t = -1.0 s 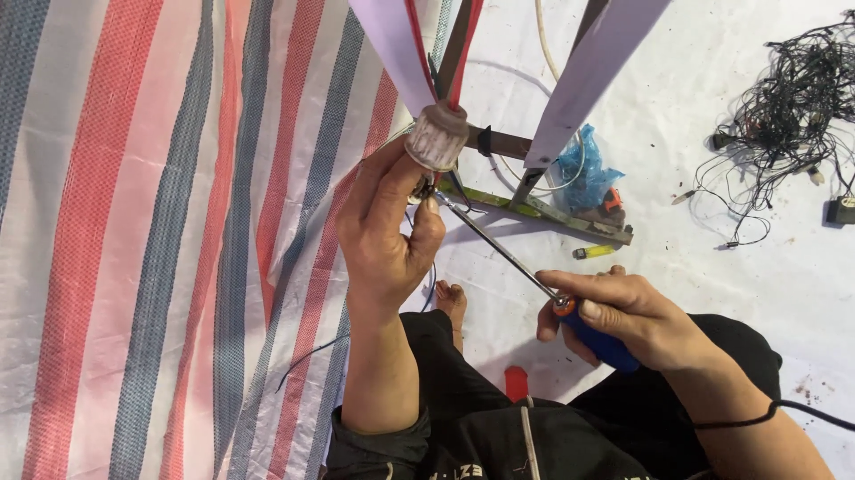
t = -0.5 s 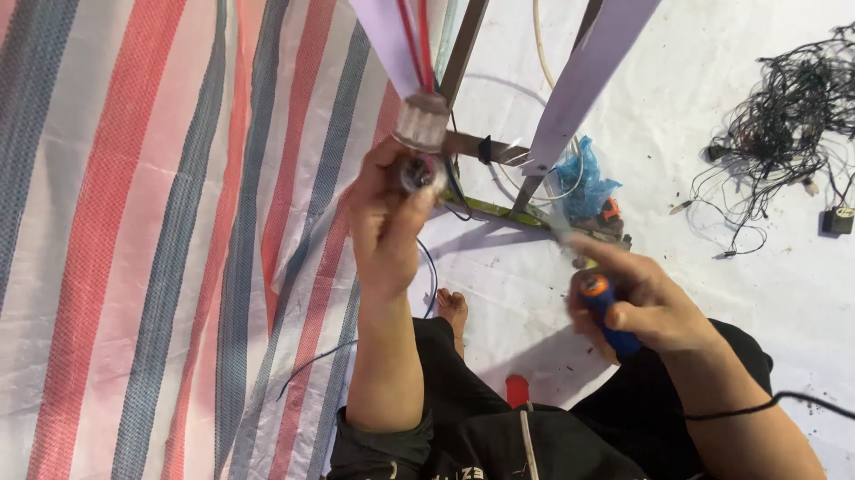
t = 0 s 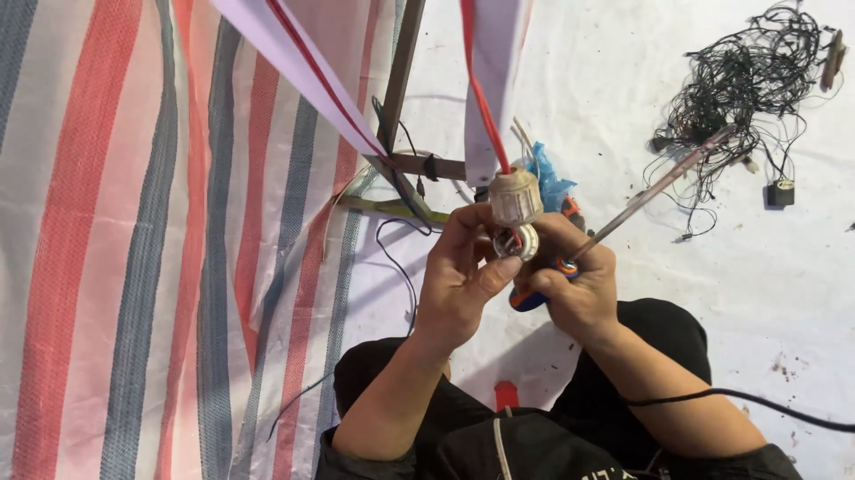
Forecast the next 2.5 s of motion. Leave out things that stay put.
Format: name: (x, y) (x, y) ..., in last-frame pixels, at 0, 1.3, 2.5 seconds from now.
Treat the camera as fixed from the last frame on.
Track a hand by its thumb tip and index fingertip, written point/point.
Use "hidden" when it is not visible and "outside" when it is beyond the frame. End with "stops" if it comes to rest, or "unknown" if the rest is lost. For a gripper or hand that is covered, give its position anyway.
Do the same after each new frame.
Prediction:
blue-handled screwdriver: (574, 260) (648, 239) (651, 242)
white ribbed lamp socket cap: (516, 197) (554, 165) (558, 168)
round lamp socket body with terminals: (516, 243) (578, 208) (586, 190)
red electrical wire: (478, 91) (413, 30) (442, 33)
left hand: (521, 265)/(505, 222) (562, 193)/(544, 138) (553, 188)/(535, 159)
right hand: (525, 279)/(524, 224) (559, 235)/(593, 192) (562, 209)/(603, 178)

